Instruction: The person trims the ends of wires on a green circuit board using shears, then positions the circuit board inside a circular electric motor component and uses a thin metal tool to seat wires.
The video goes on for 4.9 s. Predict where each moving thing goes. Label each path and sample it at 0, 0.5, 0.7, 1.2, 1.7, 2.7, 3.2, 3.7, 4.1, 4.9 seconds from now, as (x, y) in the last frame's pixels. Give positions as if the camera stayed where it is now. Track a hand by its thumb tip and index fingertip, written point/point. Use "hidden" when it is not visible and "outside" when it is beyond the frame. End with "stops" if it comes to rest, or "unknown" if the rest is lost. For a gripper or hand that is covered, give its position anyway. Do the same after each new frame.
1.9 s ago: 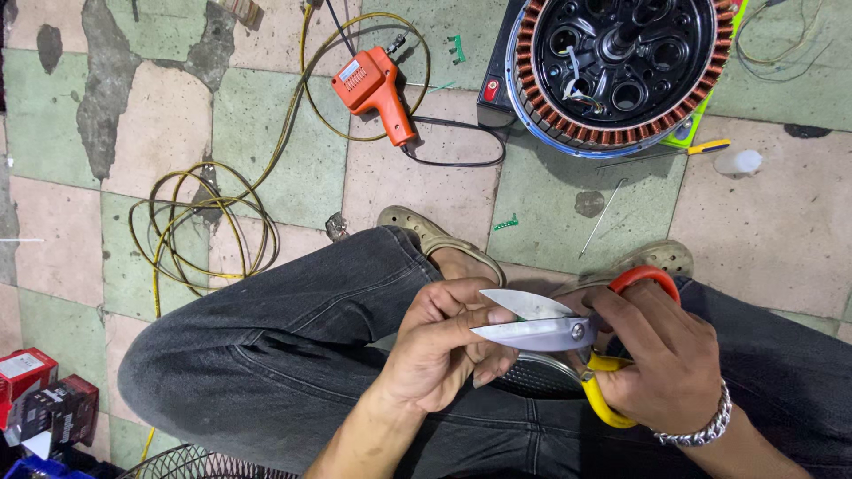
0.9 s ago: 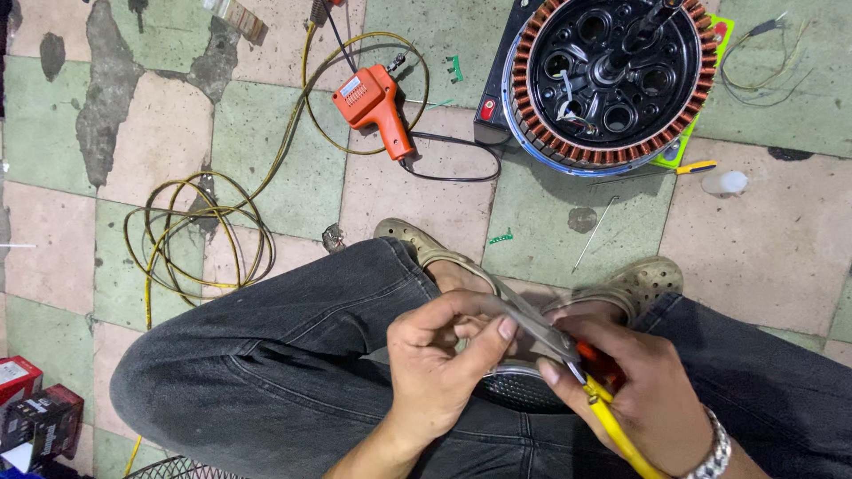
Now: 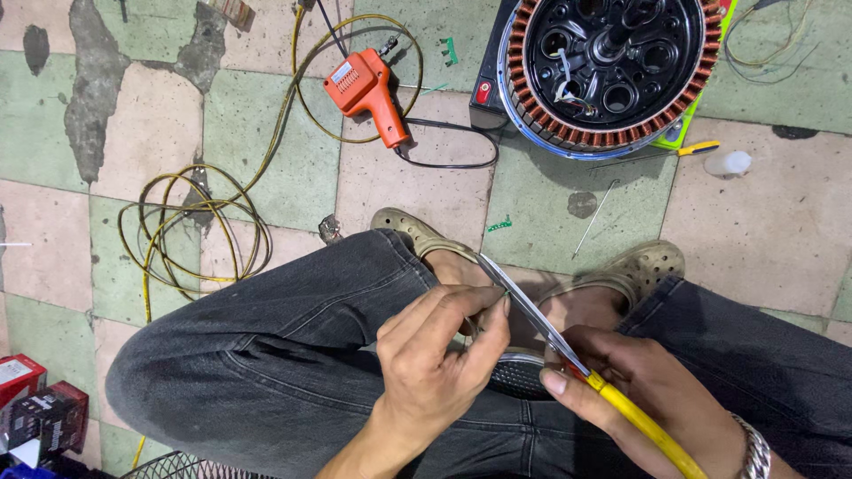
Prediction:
shears with red and yellow handles: (570, 357) (568, 355) (569, 353) (569, 358) (583, 361) (575, 380) (595, 338) (508, 240) (501, 243) (508, 239)
small green circuit board: (505, 295) hidden hidden hidden hidden hidden (499, 318) (493, 276) (504, 280) (531, 290)
left hand: (505, 303)/(493, 293) (499, 306)/(481, 295) (511, 318)/(497, 307) (501, 320)/(496, 318) (493, 321)/(498, 319) (487, 336)/(478, 337) (492, 330)/(502, 331) (491, 288)/(488, 280) (490, 266)/(488, 258) (524, 300)/(521, 286)
right hand: (549, 388)/(560, 377) (555, 370)/(572, 341) (570, 374)/(586, 344) (565, 386)/(587, 330) (577, 385)/(592, 349) (571, 402)/(570, 372) (576, 349)/(592, 333) (506, 259)/(522, 242) (503, 262)/(518, 236) (543, 313)/(528, 298)

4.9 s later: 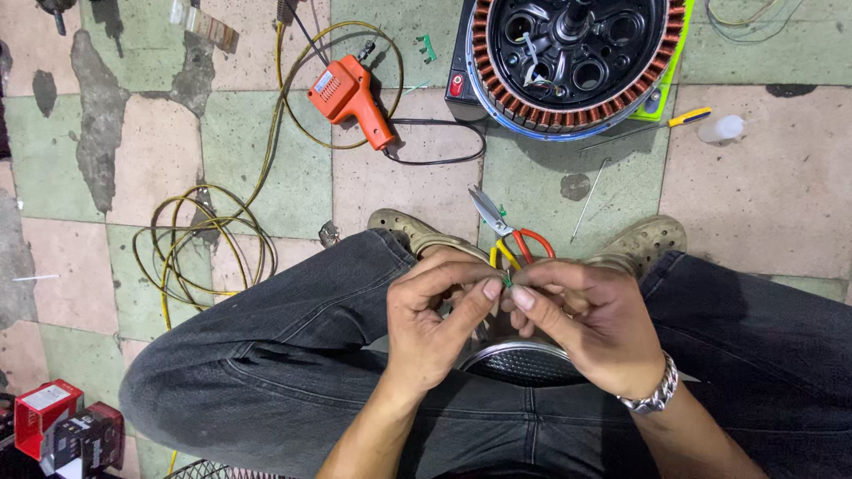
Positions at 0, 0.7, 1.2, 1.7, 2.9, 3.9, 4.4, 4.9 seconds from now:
small green circuit board: (507, 278) (505, 284) (515, 286) (515, 258) (551, 178) hidden hidden hidden
circular motor stator with copper windings: (572, 32) (572, 32) (572, 32) (572, 32) (572, 32) (572, 32) (604, 80) (608, 110)
left hand: (498, 289)/(495, 275) (488, 296)/(489, 282) (504, 298)/(503, 283) (507, 259)/(505, 259) (545, 175)/(545, 174) (520, 168)/(518, 169) (507, 123)/(504, 115) (527, 110)/(523, 109)
right hand: (523, 300)/(509, 287) (520, 301)/(509, 289) (515, 306)/(506, 301) (521, 269)/(514, 256) (561, 191)/(551, 187) (613, 124)/(587, 117) (623, 140)/(604, 140) (671, 124)/(609, 157)

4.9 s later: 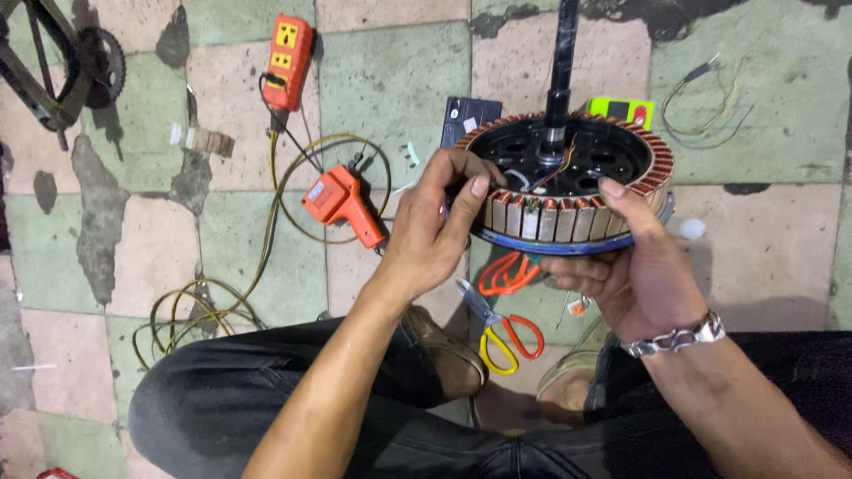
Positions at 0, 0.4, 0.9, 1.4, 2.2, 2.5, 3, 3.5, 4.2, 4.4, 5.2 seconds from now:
small green circuit board: hidden hidden (506, 188) (534, 168) (579, 199) (580, 205) (588, 204) (594, 202) (602, 198) (593, 201) (599, 195)
circular motor stator with copper windings: (559, 176) (560, 171) (562, 177) (565, 184) (574, 192) (573, 193) (571, 191) (569, 188) (569, 191) (567, 188) (557, 182)
left hand: (484, 177)/(482, 176) (481, 171)/(481, 172) (494, 178)/(499, 184) (530, 157)/(523, 157) (580, 188)/(557, 181) (586, 190)/(562, 184) (586, 192)/(566, 186) (585, 193)/(568, 184) (596, 197)/(581, 181) (563, 152)/(573, 129) (518, 211)/(522, 180)
right hand: (613, 185)/(568, 216) (634, 167)/(568, 207) (647, 172)/(578, 205) (643, 179)/(573, 214) (636, 193)/(563, 229) (630, 193)/(560, 233) (630, 194)/(560, 234) (633, 194)/(561, 225) (634, 192)/(565, 230) (647, 185)/(580, 204) (652, 184)/(574, 203)

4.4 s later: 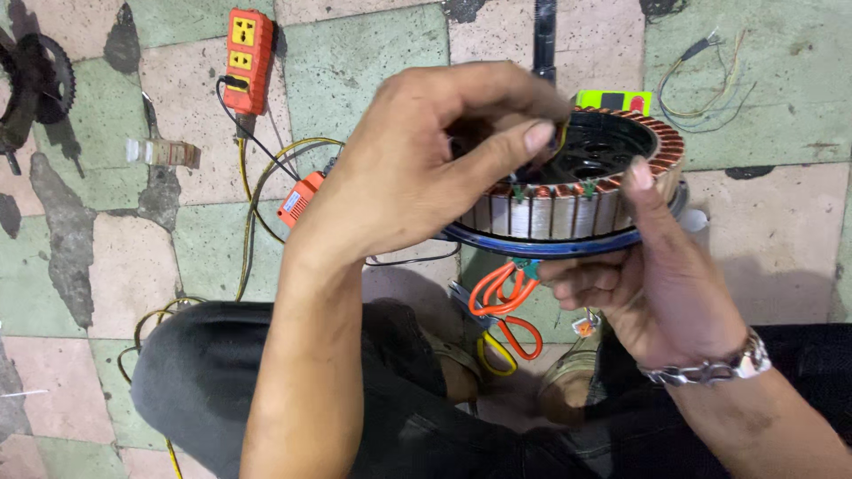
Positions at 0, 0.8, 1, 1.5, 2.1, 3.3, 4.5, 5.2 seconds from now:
small green circuit board: (588, 190) (595, 183) (587, 188) (581, 191) (579, 188) (572, 194) (564, 195) hidden
circular motor stator with copper windings: (559, 176) (544, 171) (541, 176) (537, 178) (536, 175) (547, 176) stops
left hand: (548, 137)/(559, 109) (501, 208)/(505, 172) (495, 212)/(498, 178) (492, 214)/(497, 181) (490, 209)/(497, 179) (490, 239)/(500, 184) (558, 279)/(561, 185) (556, 194)/(543, 193)
right hand: (650, 169)/(574, 194) (656, 168)/(566, 193) (651, 172)/(565, 194) (642, 178)/(551, 207) (640, 178)/(551, 202) (637, 180)/(560, 208) (613, 186)/(545, 220) (606, 198)/(540, 240)

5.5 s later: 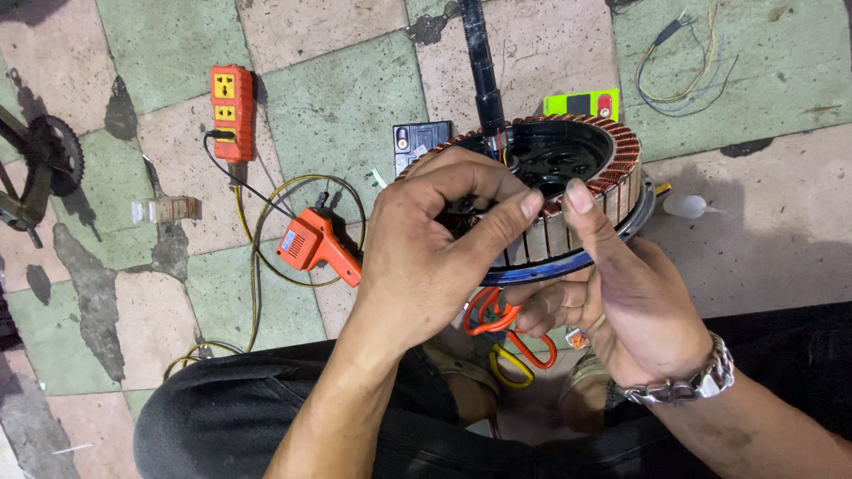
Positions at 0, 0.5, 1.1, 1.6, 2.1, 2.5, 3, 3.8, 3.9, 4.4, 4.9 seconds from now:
circular motor stator with copper windings: (522, 190) (518, 186) (518, 192) (528, 162) (514, 166) (522, 167) (532, 176) (515, 175) (516, 177) (519, 179) (520, 182)
thin metal rod tool: hidden hidden (567, 310) (567, 310) hidden hidden hidden (455, 312) (452, 309) (459, 310) (461, 311)
left hand: (532, 204)/(520, 202) (352, 163)/(362, 168) (397, 233)/(397, 230) (523, 294)/(517, 290) (588, 287)/(576, 264) (584, 296)/(579, 274) (513, 344)/(511, 335) (467, 274)/(467, 269) (467, 274)/(466, 268) (475, 272)/(472, 263) (480, 266)/(478, 261)
right hand: (597, 203)/(535, 248) (595, 183)/(531, 216) (585, 219)/(525, 250) (591, 211)/(546, 242) (554, 259)/(516, 273) (567, 262)/(546, 275) (568, 277)/(544, 270) (543, 255)/(527, 254) (542, 253)/(529, 258) (542, 253)/(526, 252) (542, 252)/(531, 270)

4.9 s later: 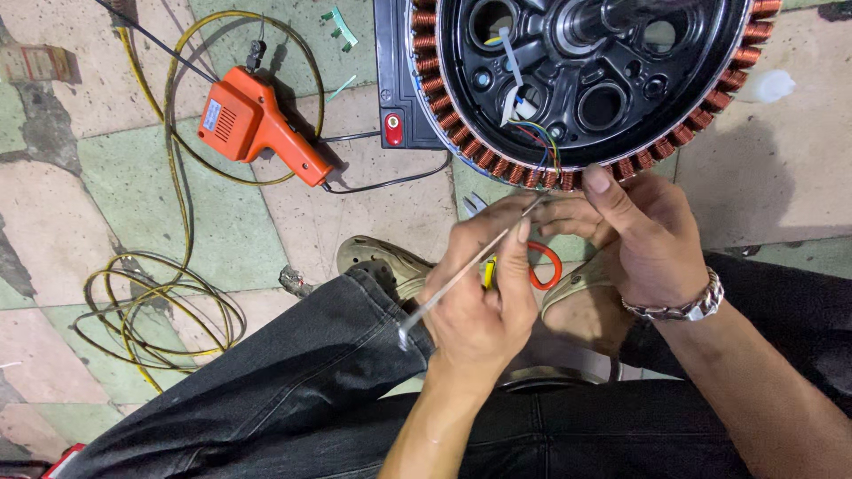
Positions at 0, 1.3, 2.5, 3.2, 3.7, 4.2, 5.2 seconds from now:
thin metal rod tool: (471, 263) (500, 273) (451, 247) (472, 263) (456, 231) (535, 283) (459, 264)
left hand: (520, 222)/(516, 213) (533, 225)/(532, 211) (512, 219)/(502, 211) (516, 223)/(513, 212) (517, 213)/(514, 212) (526, 240)/(546, 218) (520, 224)/(499, 220)
right hand: (601, 173)/(569, 190) (596, 178)/(583, 186) (588, 177)/(569, 189) (586, 180)/(570, 182) (592, 177)/(569, 172) (593, 176)/(583, 169) (584, 174)/(571, 166)

